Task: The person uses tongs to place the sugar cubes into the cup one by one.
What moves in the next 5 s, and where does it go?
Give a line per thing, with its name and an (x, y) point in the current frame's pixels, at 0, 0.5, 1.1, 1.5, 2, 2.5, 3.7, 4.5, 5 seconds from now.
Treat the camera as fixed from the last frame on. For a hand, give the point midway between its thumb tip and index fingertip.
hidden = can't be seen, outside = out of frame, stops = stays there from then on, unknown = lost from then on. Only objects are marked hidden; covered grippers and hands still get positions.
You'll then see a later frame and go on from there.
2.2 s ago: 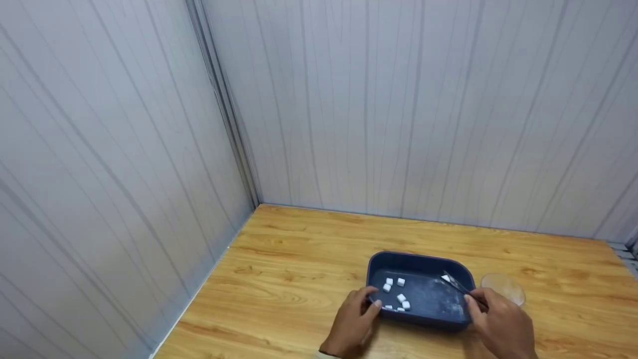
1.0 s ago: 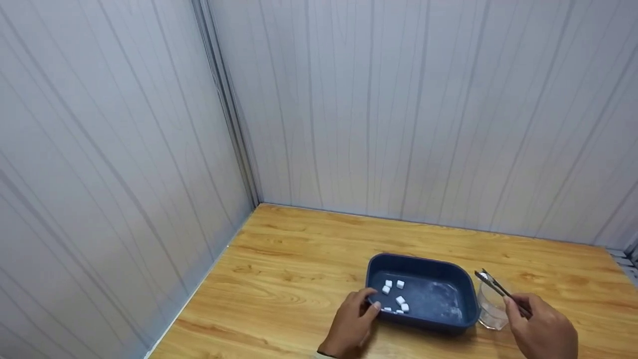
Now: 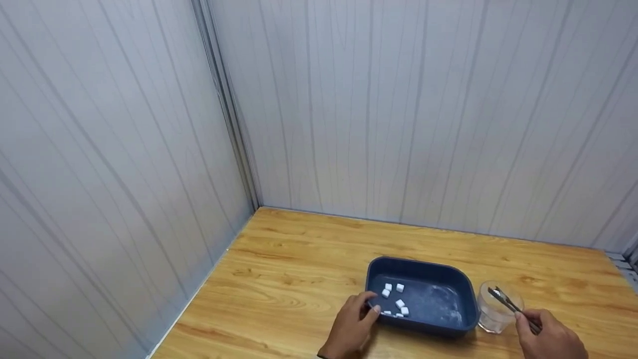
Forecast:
metal tongs: (512, 306) (512, 309) (515, 309) (515, 311) (516, 312) (516, 310) (484, 296) (452, 295) (441, 297)
right hand: (521, 316) (522, 317) (527, 317) (526, 319) (527, 320) (527, 319) (488, 303) (456, 300) (446, 302)

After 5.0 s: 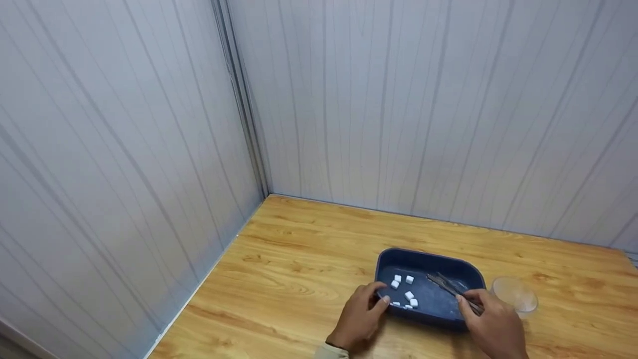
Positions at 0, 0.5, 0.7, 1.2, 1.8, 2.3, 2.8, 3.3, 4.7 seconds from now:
metal tongs: (454, 291) (446, 290) (444, 289) (433, 289) (422, 290) (419, 293) stops
right hand: (458, 296) (450, 294) (446, 294) (435, 292) (424, 292) (420, 295) (417, 296) stops

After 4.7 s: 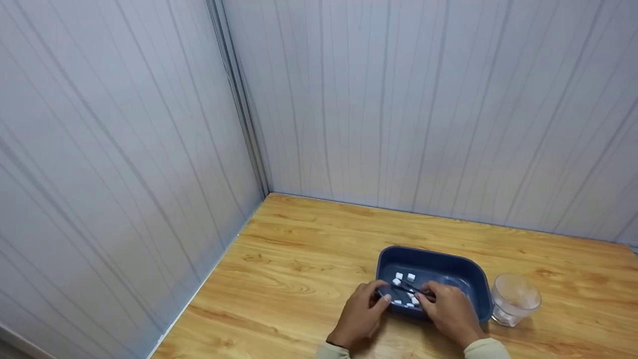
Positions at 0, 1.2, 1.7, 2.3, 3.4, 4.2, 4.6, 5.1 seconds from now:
metal tongs: (416, 290) (416, 290) (416, 289) (425, 288) (443, 289) (456, 293) (461, 294) (466, 296)
white sugar cube: (396, 282) (395, 282) (397, 279) (403, 275) (420, 274) (431, 277) (437, 277) (441, 278)
right hand: (415, 292) (416, 292) (418, 290) (425, 290) (446, 293) (459, 297) (465, 297) (469, 300)

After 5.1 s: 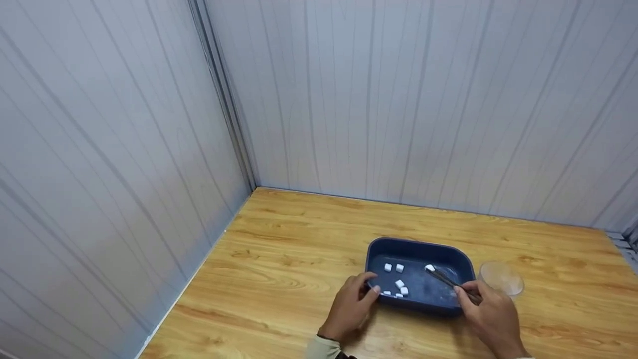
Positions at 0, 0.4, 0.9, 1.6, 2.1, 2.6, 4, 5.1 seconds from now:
metal tongs: (454, 285) (463, 283) (475, 283) (499, 283) (505, 283) (513, 288) (516, 293) (517, 294)
white sugar cube: (430, 268) (439, 266) (450, 264) (474, 261) (482, 261) (489, 265) (495, 273) (493, 287)
right hand: (457, 288) (467, 286) (480, 287) (503, 287) (512, 288) (520, 292) (524, 301) (526, 303)

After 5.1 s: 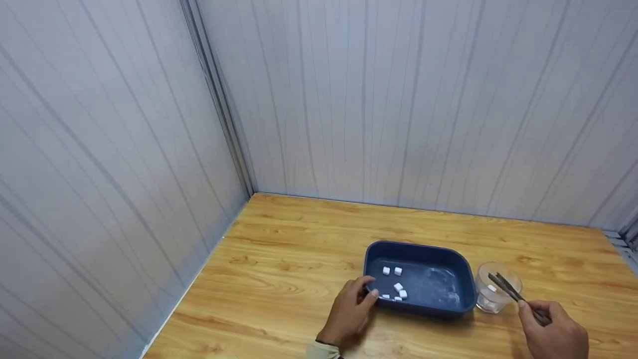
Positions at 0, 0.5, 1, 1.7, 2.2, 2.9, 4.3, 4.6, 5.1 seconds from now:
metal tongs: (515, 295) (513, 295) (509, 289) (493, 286) (481, 288) (472, 286) (457, 284) (452, 284) (449, 285)
right hand: (524, 304) (521, 302) (517, 295) (497, 292) (486, 292) (478, 292) (462, 290) (458, 291) (454, 291)

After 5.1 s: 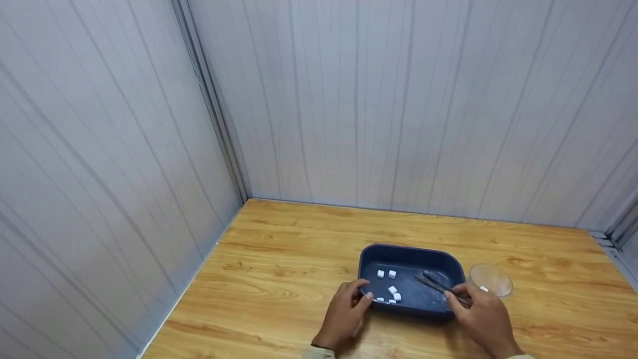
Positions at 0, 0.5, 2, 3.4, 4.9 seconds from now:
metal tongs: (442, 287) (443, 287) (437, 286) (417, 283) (412, 285)
right hand: (446, 293) (448, 292) (441, 289) (419, 284) (412, 287)

